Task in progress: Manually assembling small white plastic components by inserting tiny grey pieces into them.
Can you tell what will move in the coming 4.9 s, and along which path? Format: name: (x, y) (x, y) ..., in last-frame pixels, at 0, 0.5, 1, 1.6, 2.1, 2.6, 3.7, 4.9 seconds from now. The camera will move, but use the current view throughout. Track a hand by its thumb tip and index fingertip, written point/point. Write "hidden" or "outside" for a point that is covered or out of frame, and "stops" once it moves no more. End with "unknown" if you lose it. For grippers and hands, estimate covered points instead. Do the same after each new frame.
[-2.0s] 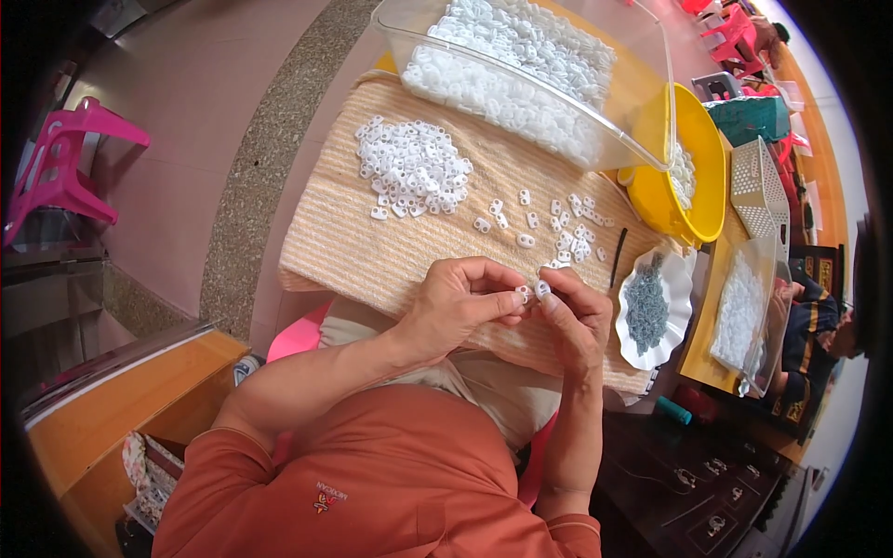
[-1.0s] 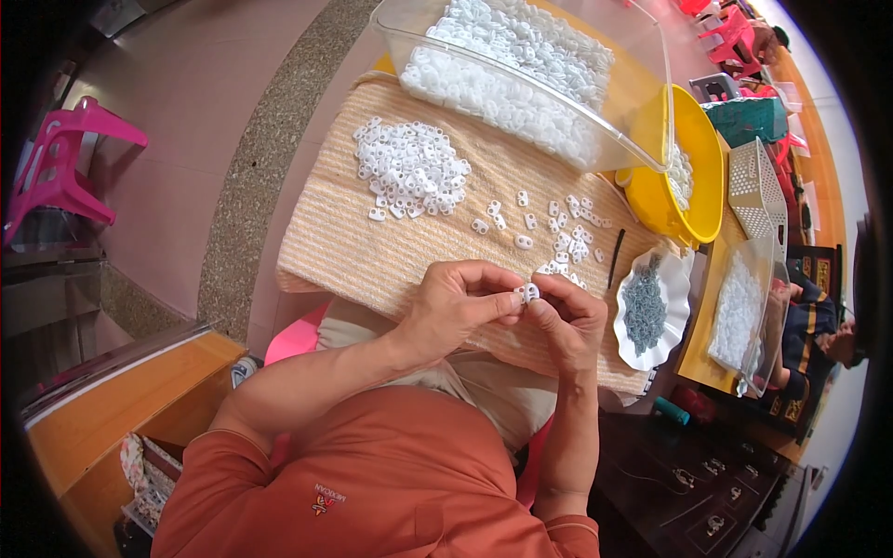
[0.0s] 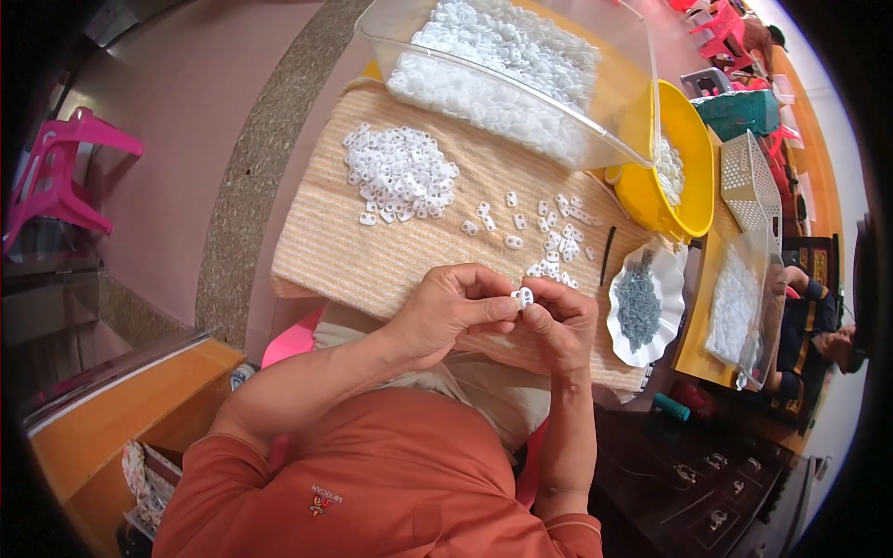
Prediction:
small white plastic base piece: (516, 297) (519, 306) (522, 311) (524, 320) hidden hidden hidden hidden
small white plastic cover piece: (525, 297) (525, 306) (523, 312) (524, 318) hidden hidden hidden hidden
left hand: (510, 302)/(514, 294) (510, 309)/(509, 306) (514, 315)/(512, 311) (509, 315)/(502, 313) (504, 299)/(505, 301) (499, 283)/(500, 283) (502, 288)/(500, 285) (517, 320)/(528, 314)
right hand: (520, 308)/(525, 283) (514, 320)/(517, 292) (509, 326)/(514, 298) (522, 328)/(521, 315) (708, 210)/(722, 202) (565, 274)/(571, 258) (545, 269)/(551, 266) (531, 328)/(530, 318)

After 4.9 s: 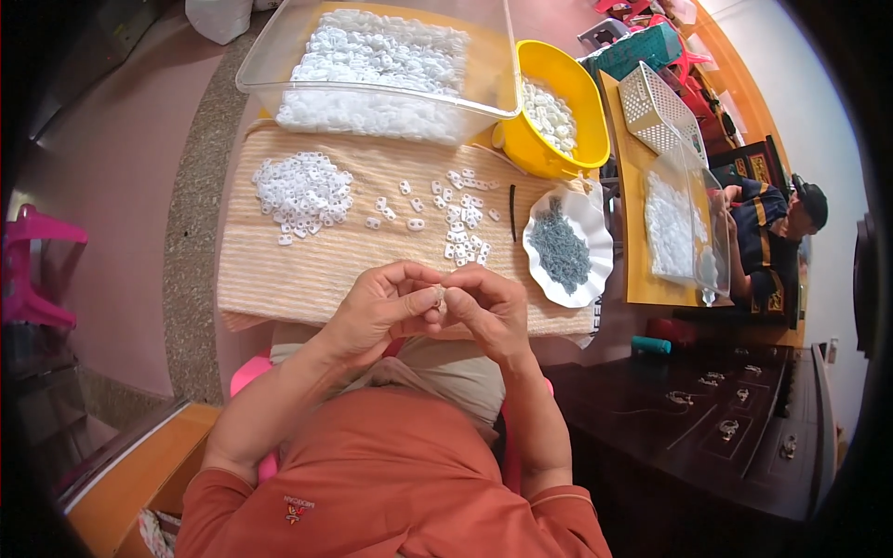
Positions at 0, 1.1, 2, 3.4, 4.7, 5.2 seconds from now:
right hand: (450, 294)/(447, 286) (544, 250)/(545, 243) (545, 250)/(545, 241) (555, 261)/(559, 256) (455, 300)/(456, 292) (455, 300)/(454, 294)

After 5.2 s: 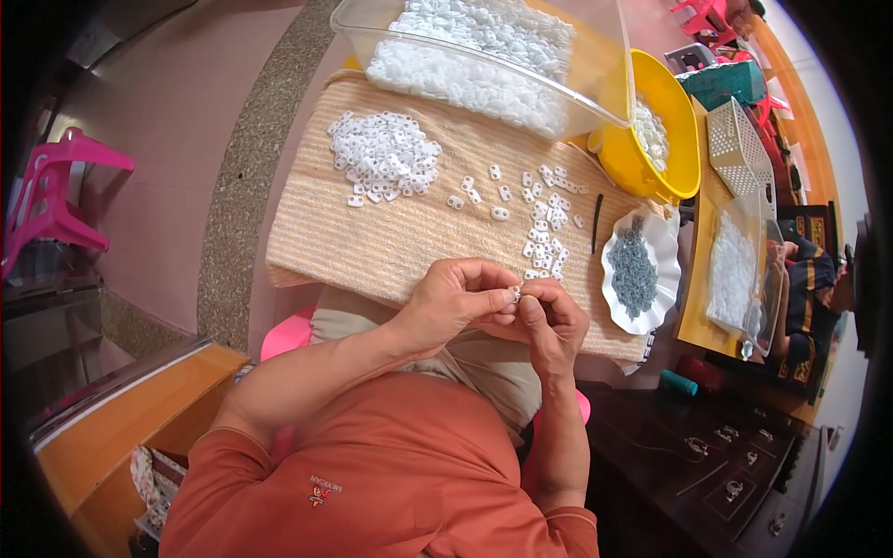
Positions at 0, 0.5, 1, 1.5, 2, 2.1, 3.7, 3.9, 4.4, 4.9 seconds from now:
small white plastic base piece: (513, 294) (514, 295) (513, 297) (516, 297) (518, 293) (517, 292) (475, 223) (475, 223) (476, 222) (489, 242)
left hand: (510, 294)/(518, 285) (511, 295)/(518, 287) (512, 299)/(517, 289) (513, 299)/(521, 291) (515, 295)/(524, 284) (514, 294)/(522, 285) (467, 225)/(472, 215) unknown
right hand: (523, 301)/(523, 295) (522, 301)/(522, 295) (522, 302)/(519, 300) (512, 307)/(511, 298) (532, 293)/(525, 292) (533, 293)/(526, 291) (515, 246)/(511, 237) (507, 240)/(507, 231) (504, 244)/(503, 232) (514, 262)/(519, 237)

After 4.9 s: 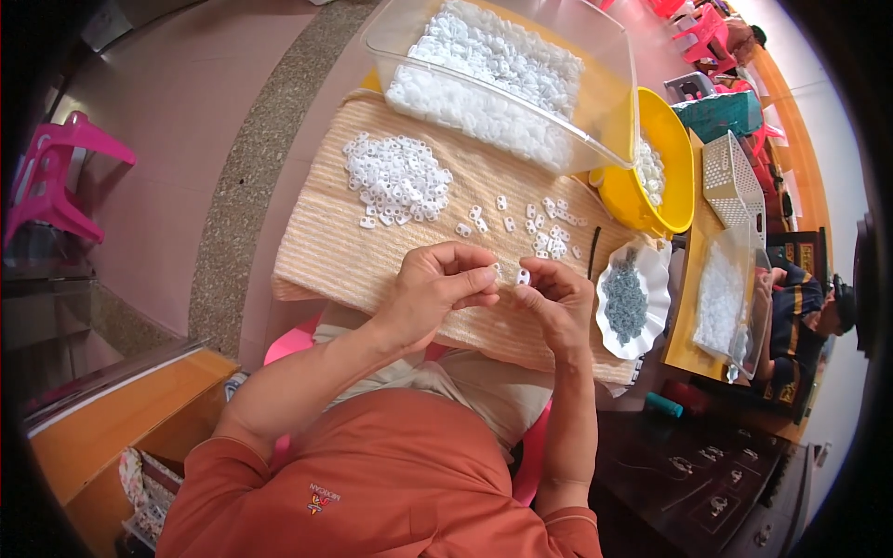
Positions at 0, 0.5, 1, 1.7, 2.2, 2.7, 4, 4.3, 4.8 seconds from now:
small white plastic base piece: (495, 271) (497, 277) (498, 280) (501, 285) (499, 285) (501, 288) (507, 298) (508, 308) (506, 307)
small white plastic cover piece: (523, 278) (527, 279) (523, 280) (518, 285) (517, 286) (512, 289) (513, 300) (512, 309) (509, 308)
left hand: (487, 270)/(491, 262) (488, 276)/(492, 270) (491, 278)/(495, 274) (495, 287)/(497, 277) (494, 284)/(497, 277) (496, 288)/(499, 278) (501, 300)/(503, 294) (499, 308)/(497, 305) (500, 309)/(490, 307)
right hand: (514, 288)/(520, 265) (519, 289)/(524, 267) (520, 287)/(524, 265) (511, 297)/(518, 271) (511, 300)/(516, 272) (508, 301)/(512, 275) (502, 318)/(509, 284) (498, 328)/(506, 293) (498, 324)/(503, 295)

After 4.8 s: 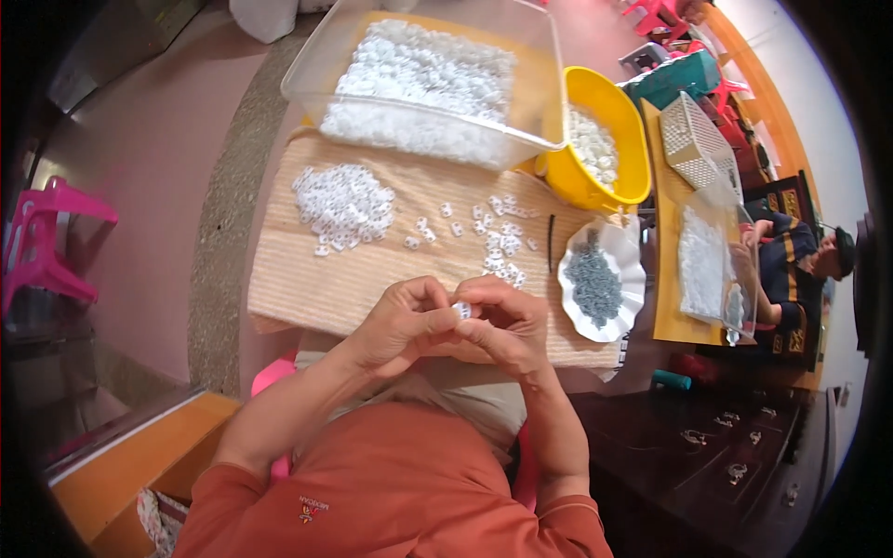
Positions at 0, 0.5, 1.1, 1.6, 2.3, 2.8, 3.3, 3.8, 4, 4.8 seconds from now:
small white plastic base piece: hidden hidden hidden hidden hidden (475, 311) (481, 329) (476, 324) stops
left hand: (452, 313)/(443, 312) (456, 309)/(458, 310) (463, 306)/(462, 305) (461, 301)/(458, 303) (457, 295)/(454, 295) (474, 319)/(474, 311) (474, 337)/(485, 321) (471, 332)/(480, 316) stops
right hand: (457, 327)/(457, 298) (549, 256)/(552, 240) (559, 248)/(561, 232) (500, 306)/(509, 286) (508, 298)/(512, 293) (483, 321)/(478, 313) (504, 321)/(506, 318) (561, 295)/(575, 281) (557, 295)/(573, 281) (563, 295)/(574, 294)

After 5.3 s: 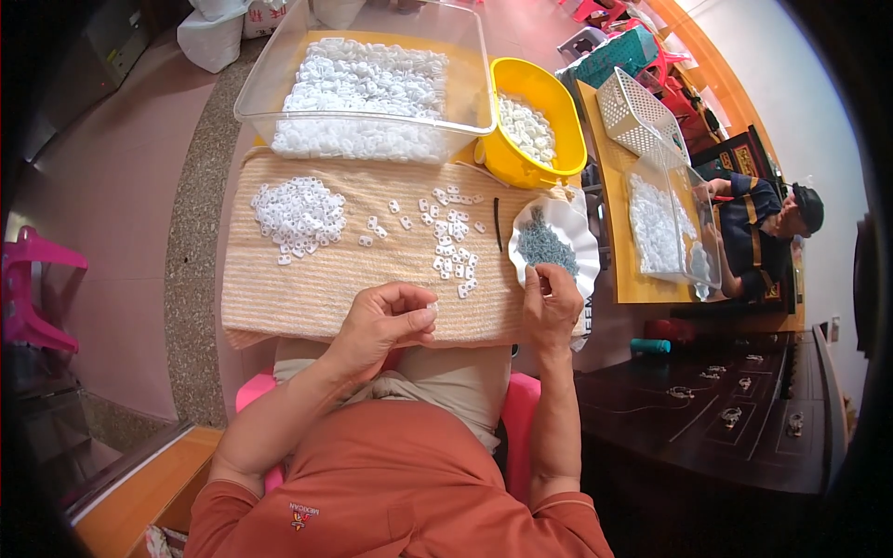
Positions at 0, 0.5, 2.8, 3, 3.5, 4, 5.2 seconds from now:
small white plastic base piece: (433, 307) (434, 314) (499, 305) (512, 297) (533, 282) hidden (454, 292)
left hand: (428, 312)/(433, 301) (429, 314)/(434, 306) (495, 305)/(489, 305) (507, 297)/(502, 299) (528, 281)/(521, 282) (521, 268)/(509, 273) (449, 297)/(455, 287)
right hand: (534, 271)/(539, 270) (539, 270)/(546, 267) (503, 309)/(506, 304) (514, 303)/(515, 296) (533, 289)/(539, 283) (547, 276)/(553, 271) (465, 306)/(468, 294)

